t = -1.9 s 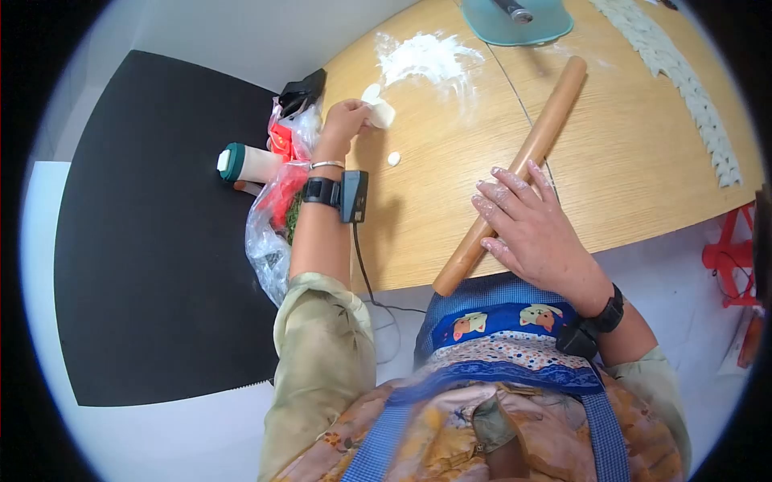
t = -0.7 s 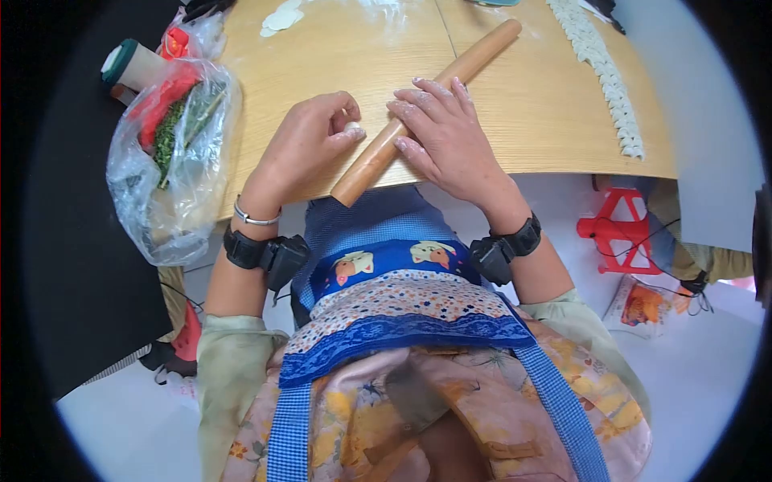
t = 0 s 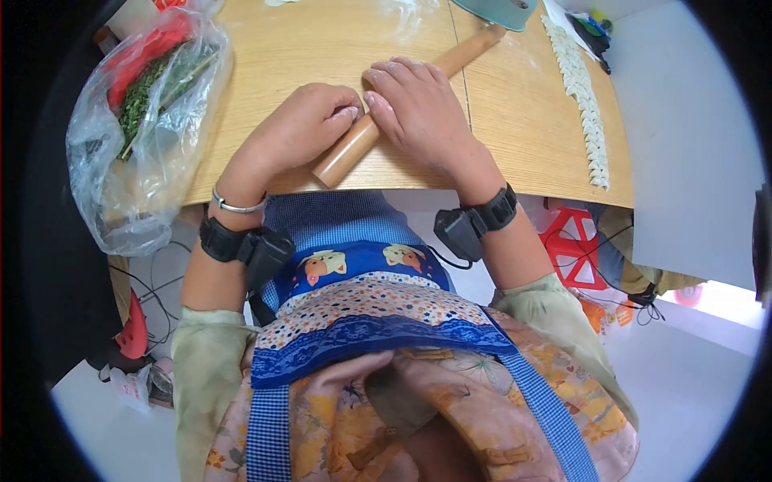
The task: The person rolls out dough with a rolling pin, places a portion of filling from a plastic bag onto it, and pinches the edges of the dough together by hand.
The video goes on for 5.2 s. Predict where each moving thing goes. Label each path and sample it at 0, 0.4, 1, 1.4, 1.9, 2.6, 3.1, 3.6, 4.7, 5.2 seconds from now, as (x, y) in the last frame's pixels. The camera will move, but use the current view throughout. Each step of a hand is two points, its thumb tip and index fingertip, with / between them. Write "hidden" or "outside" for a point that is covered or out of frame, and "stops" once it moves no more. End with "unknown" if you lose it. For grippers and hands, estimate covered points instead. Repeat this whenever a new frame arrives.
wooden rolling pin: (410, 102) (424, 116) (404, 99) (419, 111) (429, 121) (402, 97) (430, 104) (440, 107) (439, 99) (446, 91)
small piece of white dough: (359, 117) (360, 134) (339, 101) (347, 128) (350, 141) (341, 101) (349, 122) (342, 117) (344, 129) (339, 135)
left hand: (354, 110)/(350, 111) (357, 131)/(351, 125) (335, 92)/(330, 94) (344, 108)/(345, 103) (352, 142)/(349, 130) (345, 95)/(339, 103) (352, 118)/(348, 113) (350, 117)/(349, 111) (348, 125)/(348, 112) (349, 126)/(350, 112)
right hand: (371, 100)/(375, 78) (397, 134)/(403, 98) (352, 92)/(360, 75) (381, 122)/(385, 86) (399, 153)/(406, 104) (351, 97)/(360, 68) (392, 135)/(400, 93) (394, 141)/(399, 102) stops

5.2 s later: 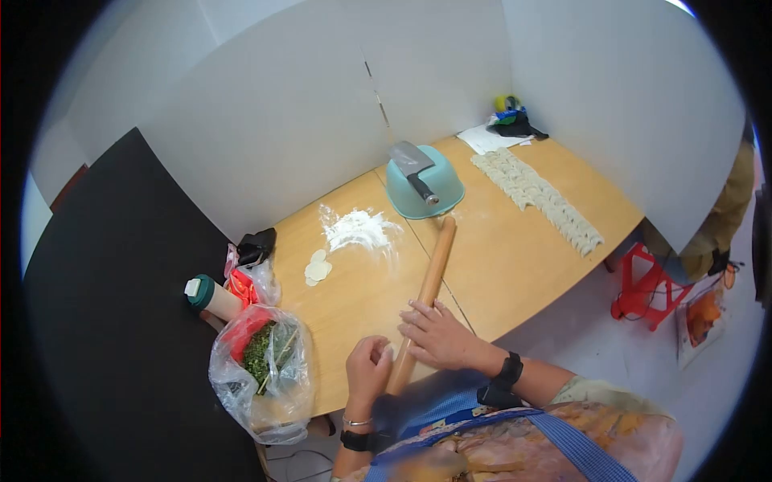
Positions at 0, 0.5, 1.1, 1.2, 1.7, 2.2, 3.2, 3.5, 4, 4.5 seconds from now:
wooden rolling pin: (425, 304) (423, 299) (424, 308) (423, 310) (422, 312) (420, 313) (402, 315) (423, 319) (419, 321) (428, 320)
small piece of white dough: (391, 353) (390, 352) (391, 351) (392, 351) (393, 350) (393, 348) (374, 331) (394, 342) (388, 340) (396, 343)
left hand: (388, 350)/(383, 343) (387, 349)/(383, 343) (386, 349)/(384, 343) (385, 349)/(385, 342) (390, 350)/(387, 340) (387, 349)/(386, 338) (369, 329)/(377, 324) (392, 342)/(387, 336) (379, 337)/(381, 335) (389, 341)/(386, 333)
right hand: (411, 350)/(405, 325) (411, 350)/(402, 325) (411, 352)/(405, 327) (410, 357)/(405, 327) (411, 363)/(404, 332) (409, 358)/(403, 329) (374, 330)/(368, 315) (412, 343)/(403, 319) (394, 338)/(389, 322) (410, 342)/(403, 318)

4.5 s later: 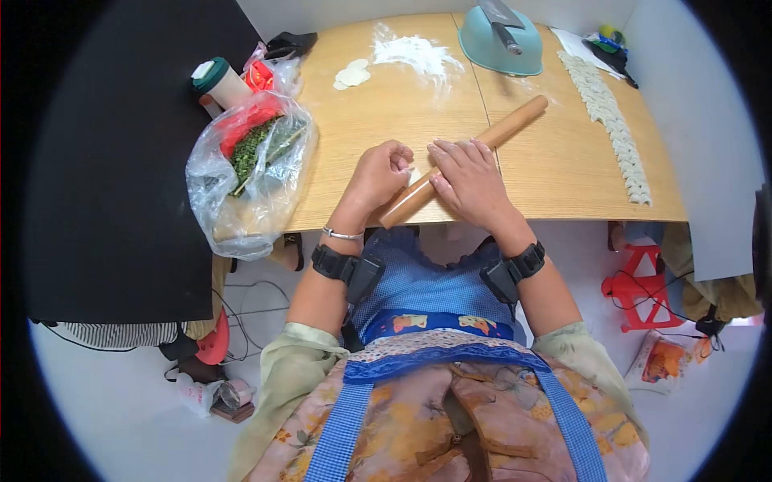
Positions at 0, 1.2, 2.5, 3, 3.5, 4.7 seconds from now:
wooden rolling pin: (464, 160) (470, 162) (469, 165) (446, 146) (468, 167) (461, 162)
small piece of white dough: (414, 175) (407, 172) (408, 173) (395, 158) (408, 175) (410, 181)
left hand: (407, 169)/(406, 159) (403, 168)/(404, 164) (404, 168)/(401, 169) (395, 151)/(393, 166) (405, 169)/(399, 172) (404, 166)/(401, 178)
right hand: (434, 176)/(436, 147) (437, 177)/(438, 153) (440, 181)/(445, 152) (403, 146)/(414, 142) (445, 181)/(450, 151) (431, 178)/(438, 151)

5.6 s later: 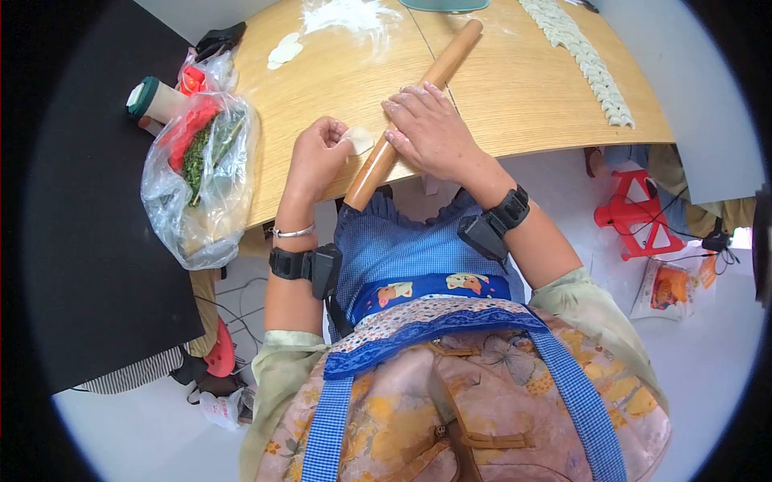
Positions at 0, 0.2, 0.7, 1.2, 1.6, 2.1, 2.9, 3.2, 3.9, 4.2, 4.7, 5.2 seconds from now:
wooden rolling pin: (414, 112) (412, 112) (390, 103) (415, 113) (394, 103) (413, 110) (387, 101) (414, 110) (417, 109) (417, 110) (396, 104) (408, 107)
left hand: (350, 140)/(349, 135) (357, 139)/(354, 138) (347, 130)/(348, 134) (347, 135)/(347, 136) (346, 136)/(347, 140) (346, 135)/(345, 138) (344, 134)/(345, 137) (348, 135)/(347, 140) (346, 124)/(345, 121) (359, 134)/(360, 133) (342, 122)/(348, 137) (354, 148)/(349, 144)
right hand: (388, 130)/(389, 102) (384, 131)/(387, 101) (344, 113)/(354, 100) (395, 133)/(398, 100) (353, 116)/(359, 95) (397, 127)/(393, 99) (343, 113)/(352, 99) (393, 128)/(394, 101) (393, 126)/(396, 103) (393, 128)/(396, 105) (351, 112)/(363, 102) (384, 121)/(384, 96)

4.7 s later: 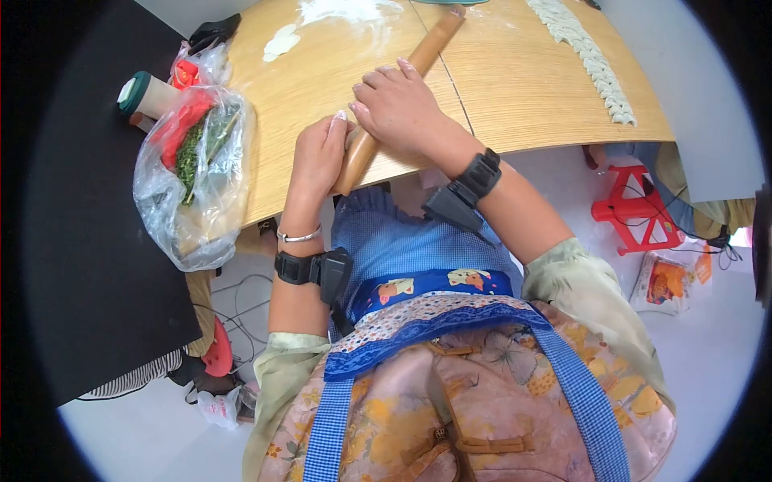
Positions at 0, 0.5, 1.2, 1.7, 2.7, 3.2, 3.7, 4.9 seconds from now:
wooden rolling pin: (399, 98) (412, 101) (413, 100) (389, 91) (419, 100) (387, 92) (426, 106) (423, 103)
small piece of white dough: (349, 125) (363, 138) (358, 141) (344, 132) (358, 143) (344, 131) (360, 140) (361, 140)
left hand: (343, 115)/(348, 131) (355, 143)/(350, 139) (350, 132)/(348, 133) (338, 124)/(341, 134) (347, 132)/(352, 125) stops
right hand: (352, 106)/(365, 94) (388, 115)/(387, 88) (386, 116)/(389, 91) (343, 100)/(350, 89) (403, 120)/(401, 89) (343, 109)/(353, 93) (406, 126)/(409, 95) (400, 125)/(400, 91)

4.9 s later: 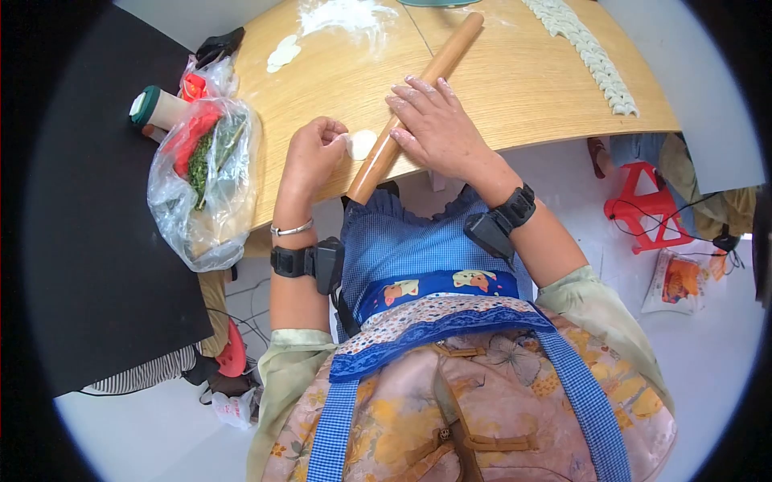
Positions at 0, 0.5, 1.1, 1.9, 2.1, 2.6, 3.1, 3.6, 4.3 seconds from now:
wooden rolling pin: (416, 105) (416, 105) (415, 105) (392, 98) (405, 104) (402, 103) (406, 104) (400, 101) (409, 105)
small piece of white dough: (361, 145) (351, 131) (359, 140) (349, 128) (359, 139) stops
left hand: (344, 138)/(342, 132) (342, 122)/(342, 117) (360, 137)/(360, 119) (349, 125)/(353, 113) (352, 134)/(353, 121) (344, 121)/(351, 119) (354, 124)/(350, 124) (345, 117)/(353, 126) (349, 125)/(348, 127)

